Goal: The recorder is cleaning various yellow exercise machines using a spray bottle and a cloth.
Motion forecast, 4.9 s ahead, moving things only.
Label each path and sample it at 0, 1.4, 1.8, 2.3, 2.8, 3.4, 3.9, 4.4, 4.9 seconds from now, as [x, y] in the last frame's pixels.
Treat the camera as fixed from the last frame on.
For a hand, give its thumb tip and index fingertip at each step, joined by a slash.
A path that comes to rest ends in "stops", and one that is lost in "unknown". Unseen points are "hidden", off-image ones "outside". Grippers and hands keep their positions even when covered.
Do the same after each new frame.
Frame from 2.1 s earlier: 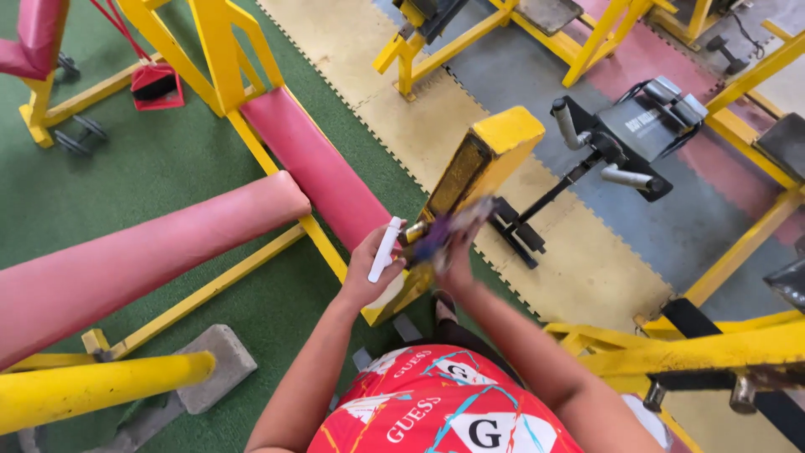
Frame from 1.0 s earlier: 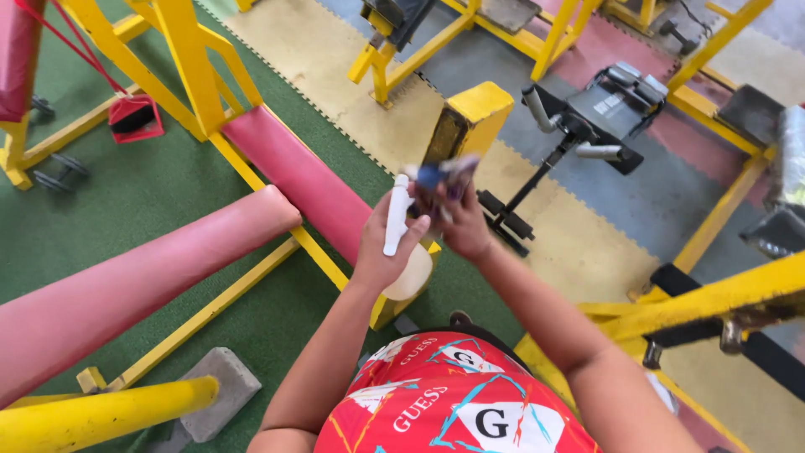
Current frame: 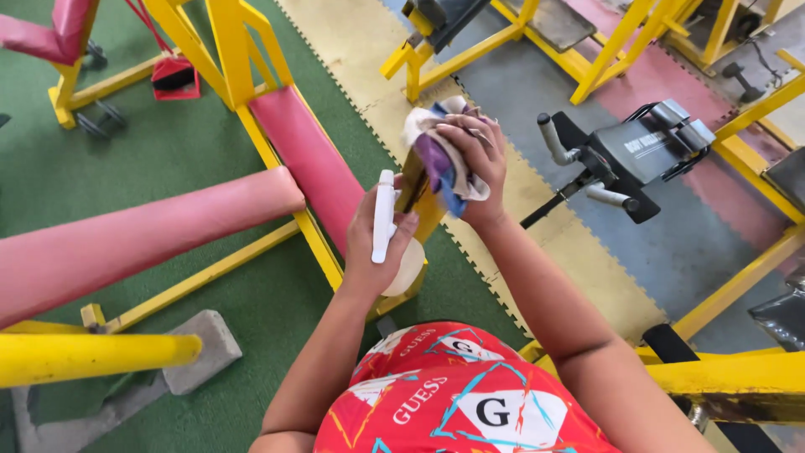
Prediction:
white spray bottle: [390, 234] [336, 237] [289, 237] [280, 237] [308, 254] [302, 254] [314, 256] [319, 254] [330, 249]
multicolored patchwork cloth: [444, 154] [416, 178] [394, 159] [356, 228] [388, 221] [378, 237] [389, 237] [378, 237] [387, 224]
left hand: [414, 217]/[394, 180] [360, 213]/[336, 180] [311, 213]/[293, 181] [300, 222]/[291, 195] [329, 239]/[322, 213] [324, 238]/[317, 211] [330, 241]/[324, 220] [335, 247]/[325, 220] [344, 242]/[331, 216]
right hand: [422, 172]/[439, 131] [410, 190]/[398, 178] [385, 183]/[375, 155] [360, 249]/[340, 236] [387, 235]/[403, 208] [376, 218]/[370, 207] [390, 219]/[385, 213] [380, 216]/[369, 211] [404, 193]/[385, 193]

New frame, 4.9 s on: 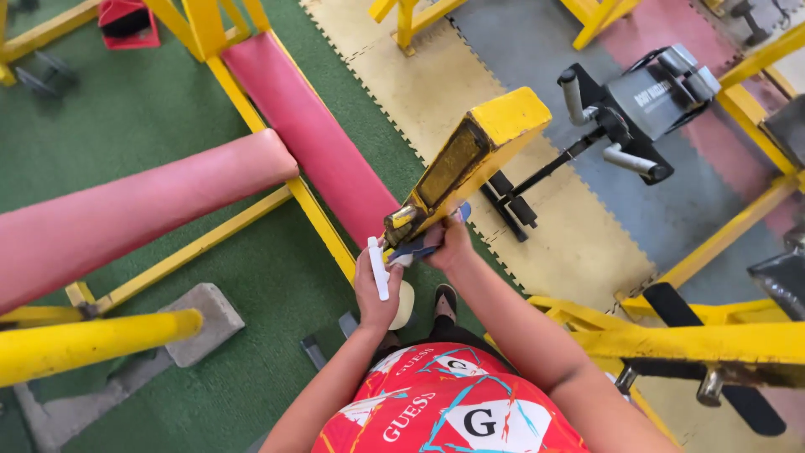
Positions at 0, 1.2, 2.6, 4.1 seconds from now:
white spray bottle: [384, 278] [444, 266] [476, 269] [339, 284]
multicolored patchwork cloth: [430, 239] [498, 194] [570, 141] [389, 215]
left hand: [397, 270]/[380, 242] [458, 260]/[445, 234] [492, 261]/[469, 229] [356, 272]/[340, 247]
right hand: [446, 205]/[427, 206] [510, 161]/[497, 148] [575, 141]/[558, 116] [389, 241]/[374, 232]

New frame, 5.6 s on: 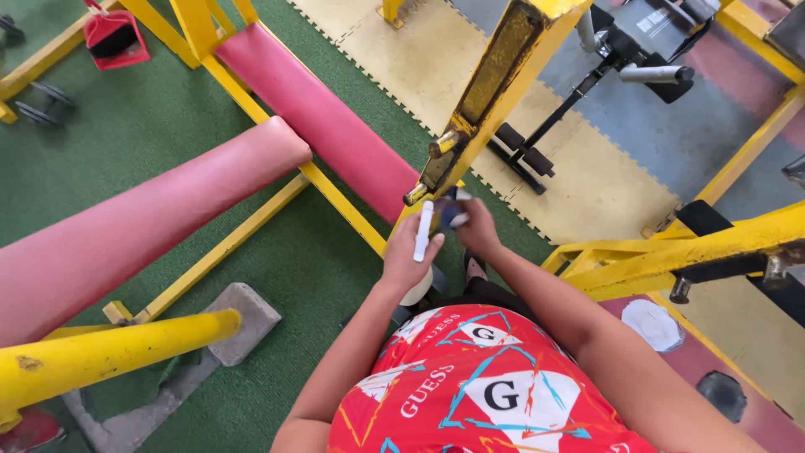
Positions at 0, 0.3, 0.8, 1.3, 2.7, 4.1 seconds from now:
white spray bottle: [420, 245] [423, 233] [441, 214] [475, 186] [465, 177] [497, 175]
multicolored patchwork cloth: [452, 211] [487, 157] [475, 154] [496, 134] [504, 93] [441, 107]
left hand: [439, 236]/[426, 212] [438, 228]/[424, 200] [451, 214]/[438, 179] [486, 188]/[471, 155] [482, 162]/[453, 148] [497, 153]/[473, 161]
right hand: [452, 223]/[448, 206] [472, 163]/[497, 144] [460, 164]/[475, 149] [487, 147]/[491, 133] [491, 103]/[492, 101] [452, 80]/[444, 99]

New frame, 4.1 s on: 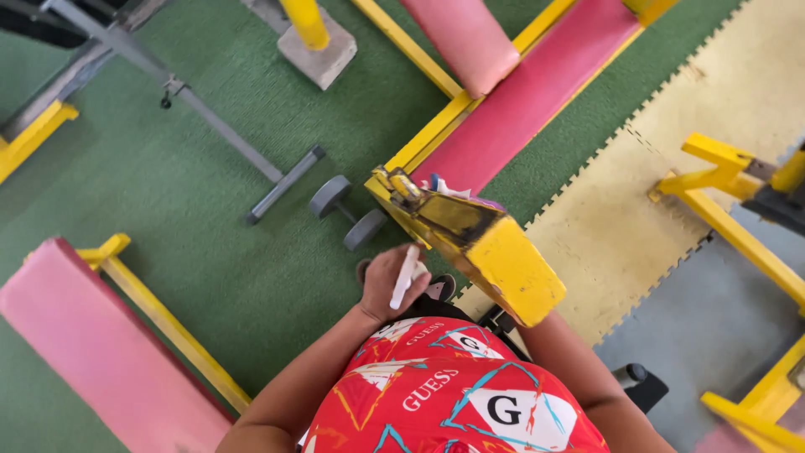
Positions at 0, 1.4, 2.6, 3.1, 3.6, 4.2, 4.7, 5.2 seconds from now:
white spray bottle: [404, 277] [394, 238] [433, 254] [443, 265] [411, 253] [372, 292] [384, 332] [474, 240]
multicolored patchwork cloth: [455, 195] [421, 190] [425, 193] [456, 193] [501, 194] [453, 284] [433, 269] [528, 200]
left hand: [431, 280]/[422, 252] [409, 223]/[392, 203] [439, 238]/[419, 225] [451, 250]/[432, 238] [429, 238]/[405, 221] [404, 290]/[392, 244] [421, 349]/[416, 299] [503, 246]/[491, 199]
right hand: [488, 209]/[467, 201] [435, 205]/[416, 182] [431, 201]/[418, 202] [483, 235]/[469, 236] [523, 227]/[507, 222] [473, 328]/[466, 290] [439, 302]/[438, 262] [520, 220]/[542, 180]

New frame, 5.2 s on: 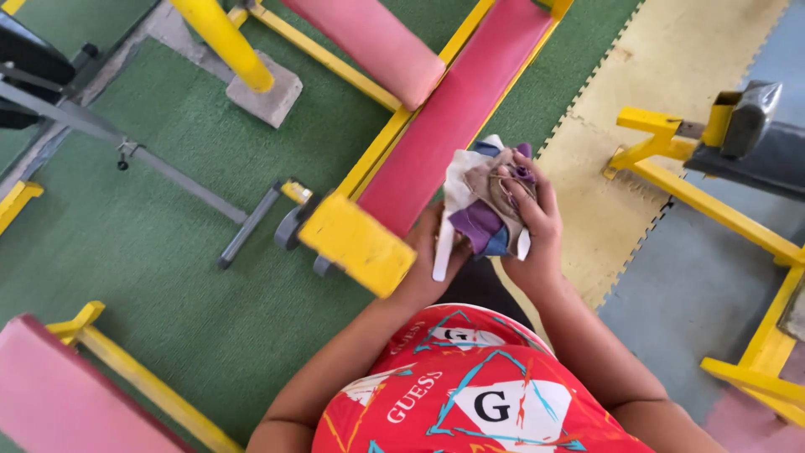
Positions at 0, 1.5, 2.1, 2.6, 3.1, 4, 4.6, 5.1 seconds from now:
white spray bottle: [444, 247] outside outside outside outside outside outside outside
multicolored patchwork cloth: [487, 199] outside outside outside outside outside outside outside
left hand: [474, 249]/[454, 204] outside outside outside outside outside outside outside
right hand: [483, 220]/[496, 177] outside outside outside outside outside outside outside

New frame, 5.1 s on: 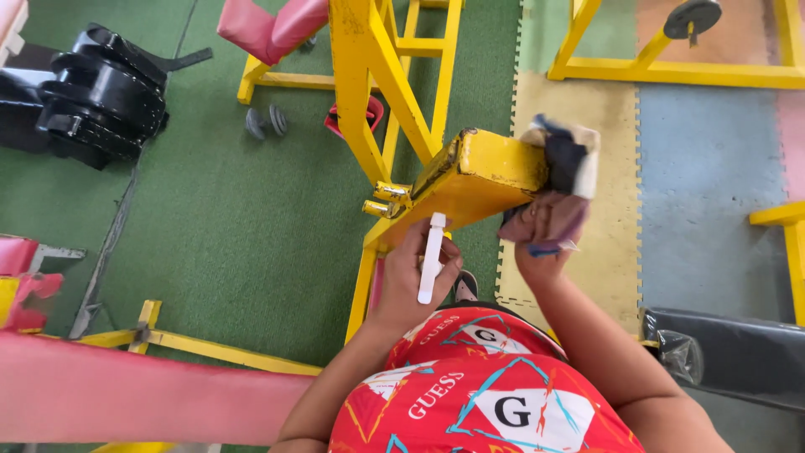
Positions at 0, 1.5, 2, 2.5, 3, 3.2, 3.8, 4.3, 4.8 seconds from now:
white spray bottle: [431, 259] [434, 244] [444, 250] [441, 245] [437, 258] [446, 257] [463, 264] [479, 278] [472, 284]
multicolored patchwork cloth: [556, 184] [474, 155] [478, 157] [447, 170] [462, 159] [454, 173] [413, 210] [420, 214] [400, 232]
left hand: [458, 262]/[443, 222] [442, 226]/[416, 200] [449, 232]/[416, 223] [452, 226]/[414, 215] [456, 244]/[422, 232] [464, 243]/[429, 230] [462, 244]/[431, 244] [471, 259]/[445, 271] [469, 270]/[441, 281]
right hand: [536, 206]/[545, 200] [499, 175]/[450, 161] [509, 149]/[449, 177] [471, 160]/[446, 169] [485, 152]/[456, 165] [460, 175]/[437, 190] [415, 216]/[399, 217] [430, 221]/[420, 228] [413, 243]/[409, 245]

